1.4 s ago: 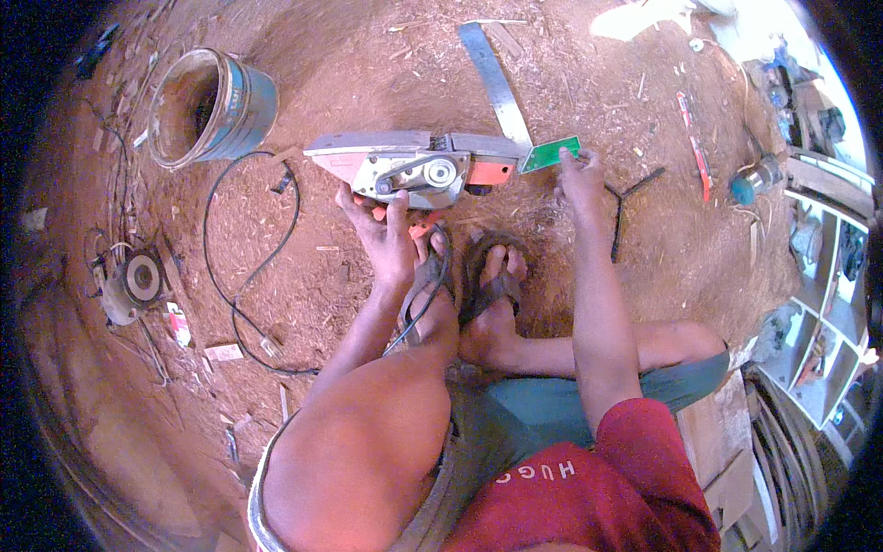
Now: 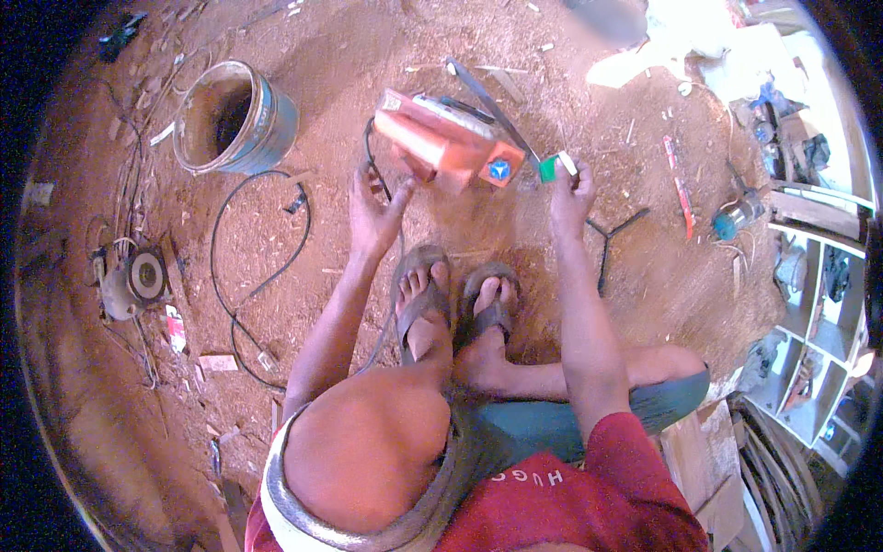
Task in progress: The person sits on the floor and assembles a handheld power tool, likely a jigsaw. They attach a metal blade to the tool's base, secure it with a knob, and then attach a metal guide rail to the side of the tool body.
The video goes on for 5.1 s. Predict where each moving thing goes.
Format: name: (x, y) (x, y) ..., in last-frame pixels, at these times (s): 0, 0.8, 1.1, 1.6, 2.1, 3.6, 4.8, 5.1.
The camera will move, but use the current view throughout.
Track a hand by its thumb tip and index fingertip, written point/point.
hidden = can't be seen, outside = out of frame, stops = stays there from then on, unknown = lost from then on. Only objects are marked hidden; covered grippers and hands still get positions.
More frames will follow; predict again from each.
orange and silver electric planer: (444, 142) (452, 129) (440, 145) (420, 190) (402, 195) (414, 225) stops
metal try square with green handle: (508, 127) (575, 157) (583, 155) (583, 155) (583, 155) (577, 138) (453, 175) (435, 181)
left hand: (408, 181)/(376, 161) (422, 130)/(429, 103) (412, 179)/(414, 155) (381, 246)/(391, 213) (374, 258)/(384, 230) (441, 263)/(442, 235) (437, 261)/(438, 236) (432, 258)/(427, 233)
right hand: (562, 161)/(565, 163) (632, 197)/(639, 198) (561, 159)/(565, 156) (490, 175)/(489, 174) (476, 175)/(484, 169) (612, 149)/(623, 151) (517, 121)/(513, 127) (512, 124)/(508, 135)

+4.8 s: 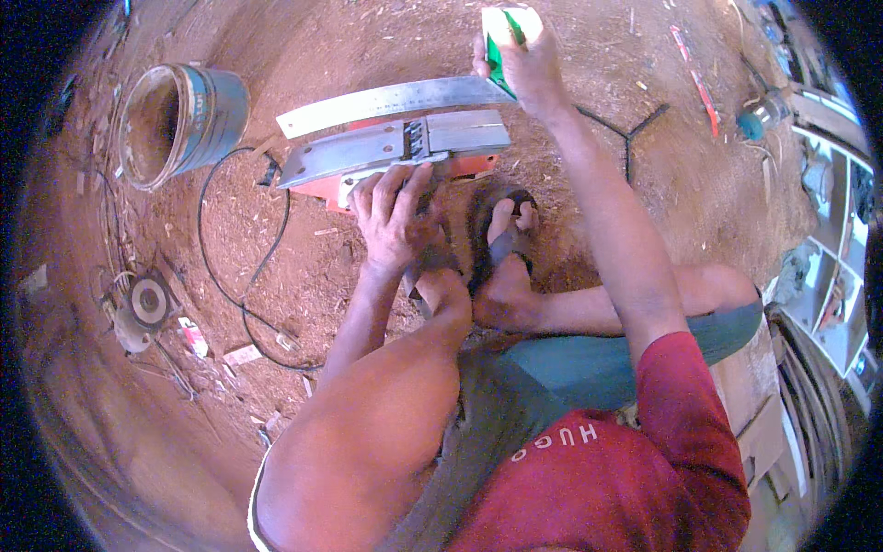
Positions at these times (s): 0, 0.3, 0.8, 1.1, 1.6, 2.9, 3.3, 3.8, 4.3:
metal try square with green handle: (428, 94) (409, 106) (413, 108) (413, 107) (380, 113) (396, 107) (419, 105) (421, 98) (385, 91)
left hand: (433, 195)/(426, 167) (425, 194)/(410, 167) (285, 138)/(286, 124) (280, 143)/(278, 131) (284, 137)/(280, 121) (284, 139)/(283, 123) (284, 143)/(283, 126) (281, 141)/(283, 121) (270, 139)/(273, 116)
right hand: (491, 16)/(487, 24) (486, 22)/(485, 36) (486, 21)/(483, 37) (476, 20)/(470, 34) (488, 17)/(484, 33) (491, 16)/(486, 35) (485, 18)/(480, 35) (487, 16)/(485, 28) (477, 10)/(473, 8)

